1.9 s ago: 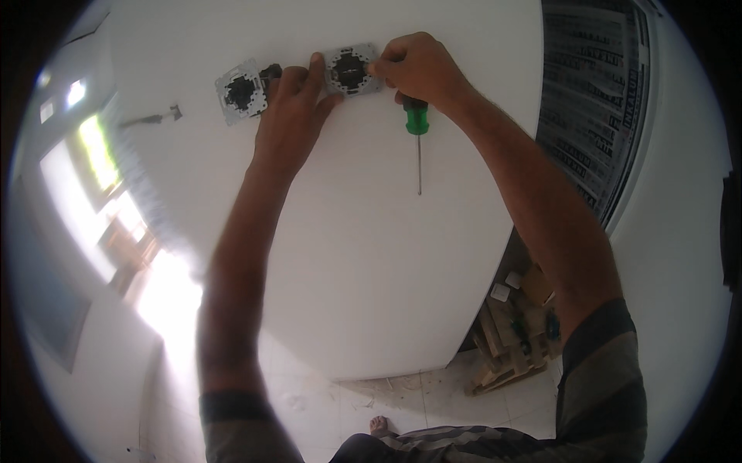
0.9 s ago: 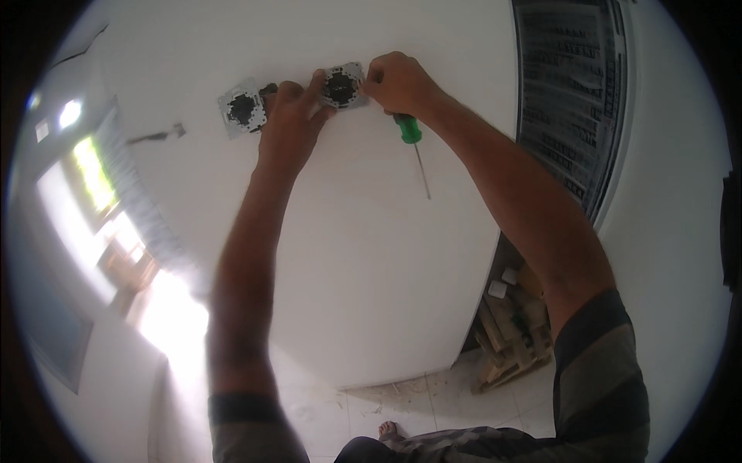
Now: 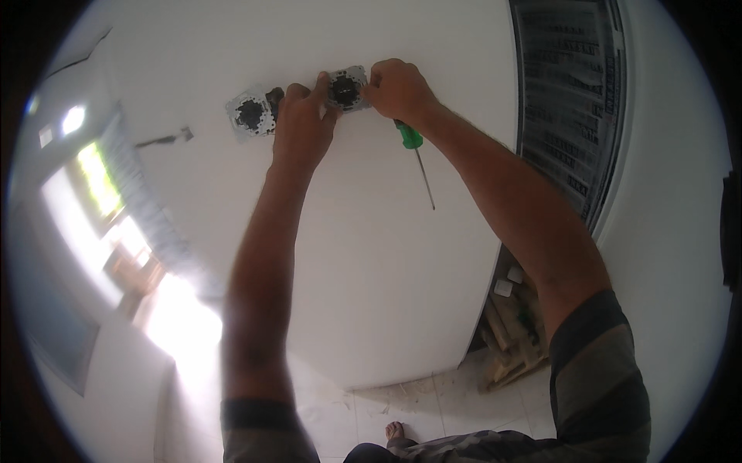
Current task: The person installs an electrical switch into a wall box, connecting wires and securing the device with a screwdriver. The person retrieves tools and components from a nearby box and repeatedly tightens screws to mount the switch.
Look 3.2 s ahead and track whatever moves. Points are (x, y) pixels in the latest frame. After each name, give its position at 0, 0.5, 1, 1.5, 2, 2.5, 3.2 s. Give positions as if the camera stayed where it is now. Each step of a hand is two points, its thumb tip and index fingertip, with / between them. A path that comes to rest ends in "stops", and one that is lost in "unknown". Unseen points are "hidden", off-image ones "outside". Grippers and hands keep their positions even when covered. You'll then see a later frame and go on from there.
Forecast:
right hand: (369, 91)/(373, 90) (360, 92)/(377, 96) (369, 93)/(375, 84) (364, 88)/(358, 74) (366, 83)/(378, 87) stops

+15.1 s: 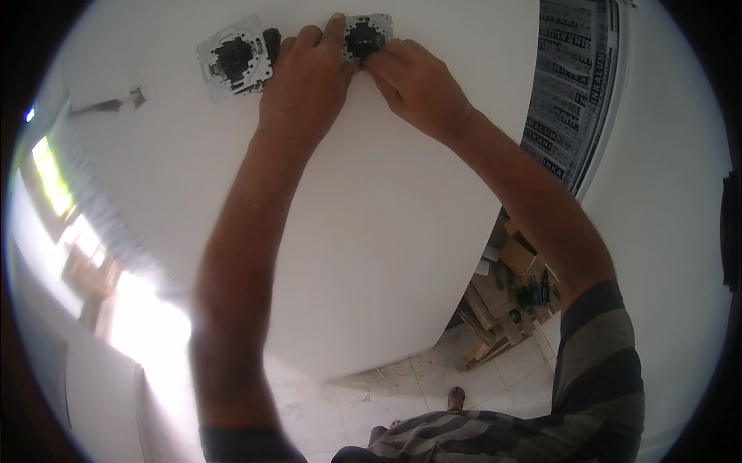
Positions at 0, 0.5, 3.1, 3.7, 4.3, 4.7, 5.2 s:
switch mechanism with metal frame: (366, 38) (367, 38) hidden (264, 52) (376, 62) stops
slim green screwdriver: hidden hidden hidden hidden (465, 150) (425, 119) (421, 119)
right hand: (371, 75)/(373, 69) (372, 76)/(375, 68) (484, 299)/(485, 296) (507, 305)/(511, 301) (469, 162)/(473, 149) (426, 129)/(430, 120) (421, 130)/(424, 117)

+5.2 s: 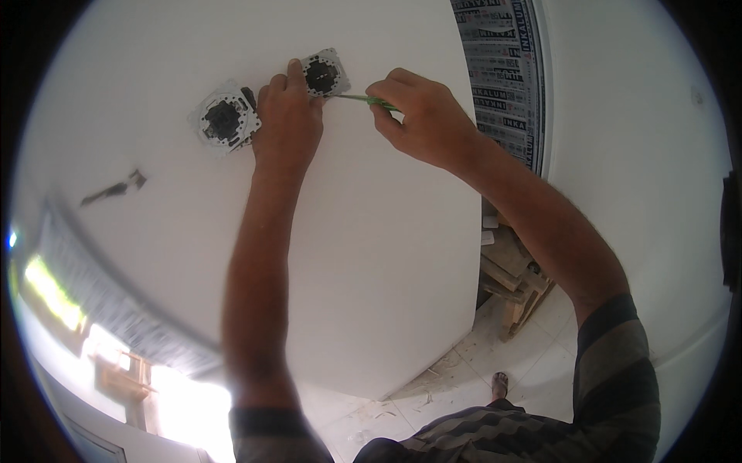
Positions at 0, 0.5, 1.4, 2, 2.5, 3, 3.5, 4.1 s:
slim green screwdriver: (373, 101) (368, 100) (371, 98) (372, 99) (371, 99) (354, 92) (358, 92) (366, 92)
right hand: (377, 109)/(375, 99) (370, 105)/(378, 99) (374, 107)/(377, 96) (375, 107)/(379, 98) (373, 108)/(379, 99) (367, 95)/(380, 91) (373, 101)/(379, 88) (375, 102)/(376, 97)

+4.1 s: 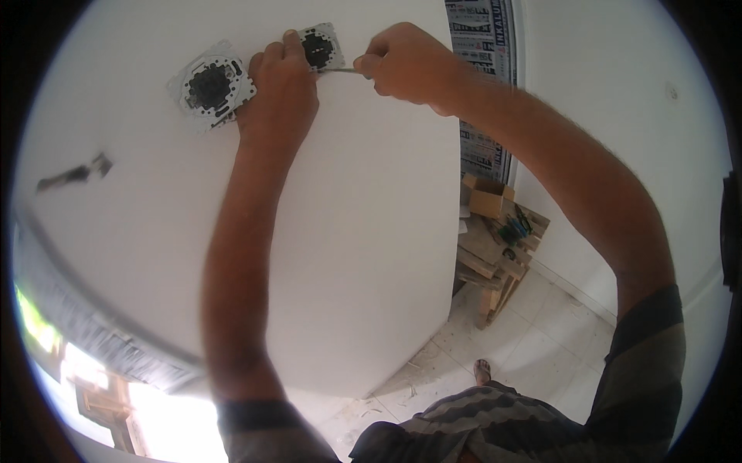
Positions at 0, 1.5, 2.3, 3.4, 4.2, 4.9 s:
slim green screwdriver: (361, 72) (345, 75) (361, 80) (346, 70) (353, 73) (354, 76)
right hand: (371, 83)/(370, 78) (379, 86)/(377, 77) (359, 80)/(360, 82) (361, 76)/(359, 64) (359, 83)/(366, 89) (349, 87)/(355, 85)

